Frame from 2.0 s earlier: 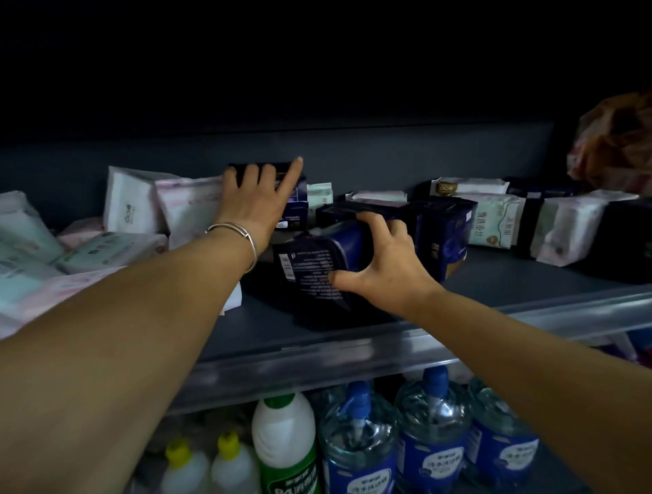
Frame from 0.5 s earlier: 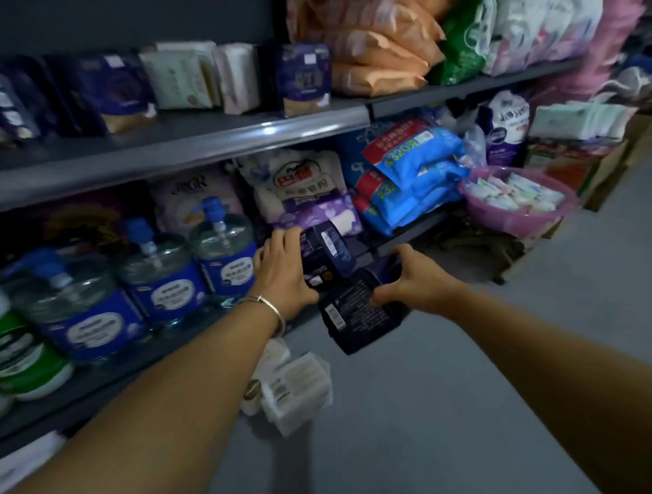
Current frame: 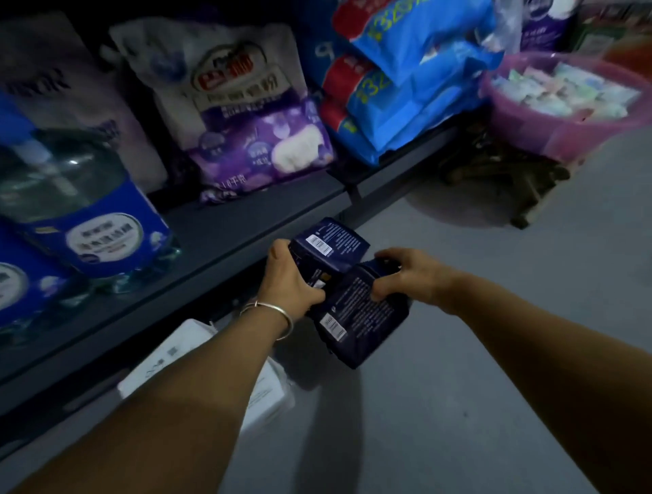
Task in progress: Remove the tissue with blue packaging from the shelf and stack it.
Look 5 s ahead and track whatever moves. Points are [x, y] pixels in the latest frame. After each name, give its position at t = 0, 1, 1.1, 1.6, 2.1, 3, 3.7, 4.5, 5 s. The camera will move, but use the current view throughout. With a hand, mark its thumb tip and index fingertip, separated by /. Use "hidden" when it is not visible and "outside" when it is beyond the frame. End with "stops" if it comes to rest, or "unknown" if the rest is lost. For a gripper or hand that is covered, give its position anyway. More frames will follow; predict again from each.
dark blue tissue pack: [326, 253] [317, 266] stops
dark blue tissue pack: [362, 316] [355, 297] stops
left hand: [321, 289]/[297, 249] [281, 262]/[284, 248] [271, 231]/[272, 214] unknown
right hand: [371, 295]/[373, 257] [342, 221]/[338, 204] [327, 198]/[319, 176] outside outside outside unknown

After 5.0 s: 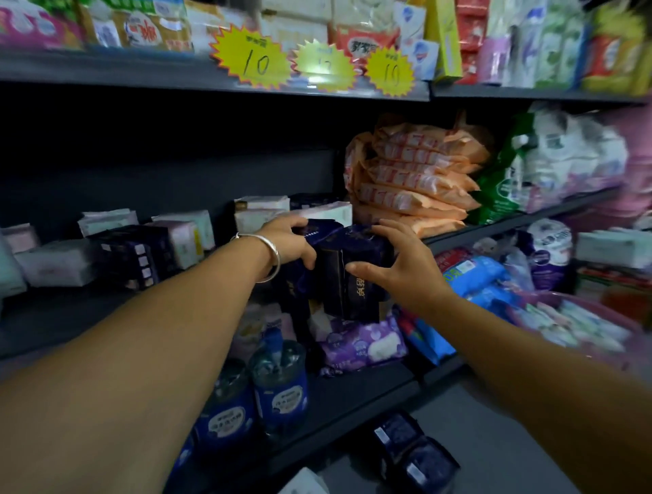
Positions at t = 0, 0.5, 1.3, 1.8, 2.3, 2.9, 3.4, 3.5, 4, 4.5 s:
dark blue tissue pack: [304, 263] [415, 407] outside outside outside stops
dark blue tissue pack: [354, 273] [473, 434] outside outside outside stops
dark blue tissue pack: [134, 257] [134, 257] [134, 257] [134, 257] [134, 257] [134, 257] [142, 258] [141, 258] [165, 255] [318, 231]
left hand: [318, 266]/[312, 224] [429, 410]/[416, 353] outside/[478, 452] outside/[479, 480] [361, 388]/[367, 371] [198, 272]/[201, 251] [101, 262]/[110, 245] [98, 262]/[110, 247] [122, 236]/[141, 232] [277, 199]/[283, 191]
right hand: [349, 269]/[371, 229] [461, 435]/[476, 381] outside/[543, 493] outside [398, 382]/[388, 365] [236, 280]/[234, 264] [123, 262]/[164, 222] [115, 262]/[159, 221] [154, 242]/[184, 215] [313, 213]/[334, 189]

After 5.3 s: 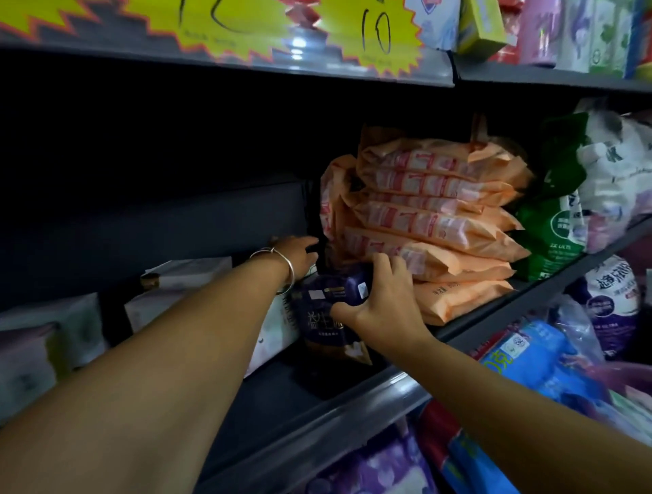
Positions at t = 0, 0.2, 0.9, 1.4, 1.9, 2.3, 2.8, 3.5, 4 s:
dark blue tissue pack: [334, 316] [335, 314] [339, 312] [344, 313] [343, 300] [386, 400] hidden outside outside
dark blue tissue pack: hidden hidden hidden [266, 267] [269, 238] [231, 305] hidden outside outside
left hand: [314, 251]/[315, 238] [320, 257]/[305, 268] [280, 274]/[309, 248] [272, 283]/[292, 250] [245, 257]/[288, 207] [192, 266]/[252, 203] outside outside outside
right hand: [331, 302]/[358, 266] [336, 302]/[363, 266] [337, 295]/[362, 260] [341, 302]/[369, 267] [338, 296]/[378, 254] [369, 358]/[460, 266] unknown

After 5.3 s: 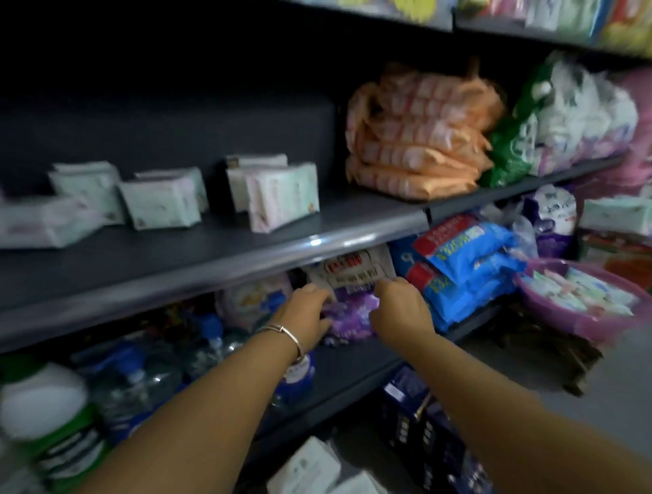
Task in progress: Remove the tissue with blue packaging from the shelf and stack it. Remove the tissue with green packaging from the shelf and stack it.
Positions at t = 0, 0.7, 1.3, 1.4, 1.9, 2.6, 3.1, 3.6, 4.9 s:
green and pink tissue pack: [283, 197] [283, 206] [276, 213] [272, 213] [265, 210] [79, 205] outside outside hidden
left hand: [327, 315]/[327, 294] [230, 208]/[239, 191] [206, 207]/[216, 191] [204, 208]/[214, 192] [199, 210]/[207, 192] outside outside outside unknown
right hand: [376, 301]/[376, 288] [300, 204]/[286, 163] [273, 202]/[254, 178] [263, 206]/[251, 178] [279, 207]/[267, 178] [59, 192]/[90, 170] outside outside outside

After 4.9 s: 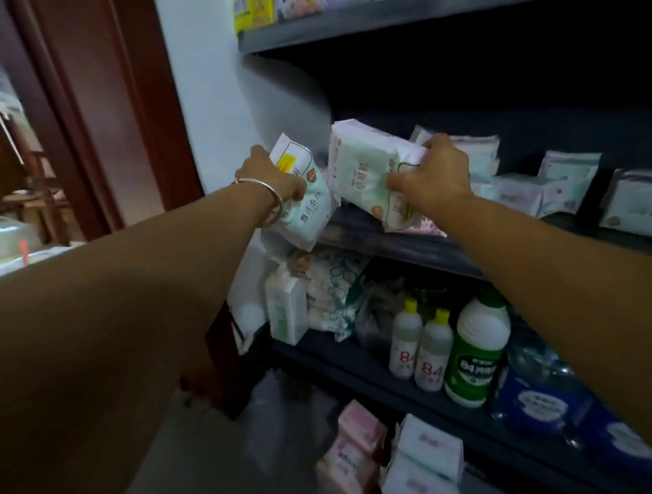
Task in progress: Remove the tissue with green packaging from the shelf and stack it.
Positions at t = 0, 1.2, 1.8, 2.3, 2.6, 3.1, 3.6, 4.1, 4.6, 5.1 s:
green and pink tissue pack: [377, 175] [282, 376] [287, 384] [291, 387] stops
green and pink tissue pack: [302, 196] [276, 420] [277, 414] [262, 397] stops
green and pink tissue pack: [286, 193] [286, 193] [286, 193] [286, 193] [286, 193] [301, 193] [303, 192] [344, 152] [369, 140] [391, 134]
left hand: [303, 190]/[272, 162] [250, 399]/[257, 393] [257, 399]/[263, 380] [291, 306]/[286, 289] [308, 223]/[299, 208] [290, 185]/[297, 158] [279, 169]/[294, 144] [288, 167]/[290, 135] [313, 193]/[328, 157] [363, 166]/[337, 136]
right hand: [386, 174]/[420, 151] [298, 383]/[308, 368] [306, 394]/[312, 377] [313, 304]/[323, 301] [331, 226]/[343, 224] [298, 196]/[320, 168] [299, 187]/[314, 163] [357, 152]/[373, 126] [375, 148]/[396, 124] [402, 145]/[419, 122]

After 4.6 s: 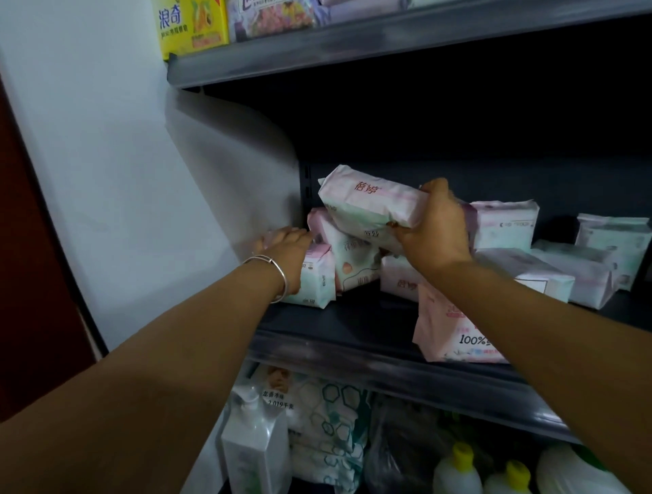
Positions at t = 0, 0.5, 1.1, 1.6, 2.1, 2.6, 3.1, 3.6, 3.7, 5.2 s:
green and pink tissue pack: [373, 209] [402, 200] [429, 207] [433, 169] [321, 475] outside outside outside outside outside
green and pink tissue pack: [348, 255] [354, 246] [367, 246] [336, 220] outside outside outside outside outside hidden
left hand: [296, 284]/[312, 230] [365, 242]/[322, 201] [376, 228]/[334, 196] [350, 176]/[292, 160] [217, 481]/[143, 453] outside outside outside outside [358, 347]/[354, 318]
right hand: [392, 223]/[419, 189] [427, 218]/[450, 186] [456, 222]/[477, 193] [457, 188]/[501, 147] [335, 485]/[384, 429] outside outside outside outside [455, 355]/[427, 331]

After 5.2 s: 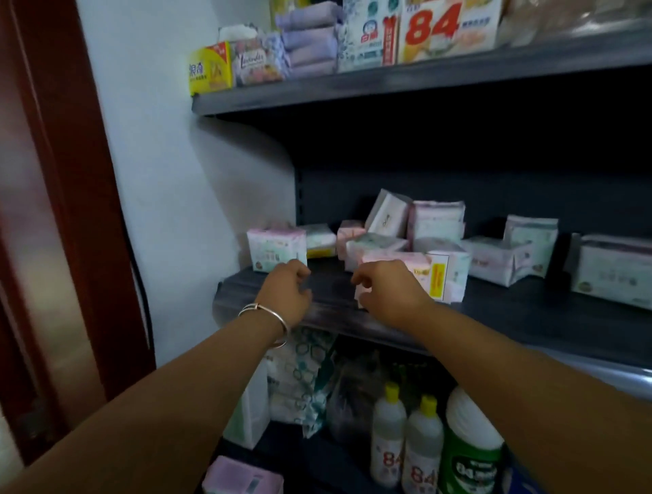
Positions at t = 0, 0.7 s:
left hand: [305, 289]/[306, 272] [337, 241]/[333, 219]
right hand: [364, 293]/[351, 280] [366, 235]/[368, 221]

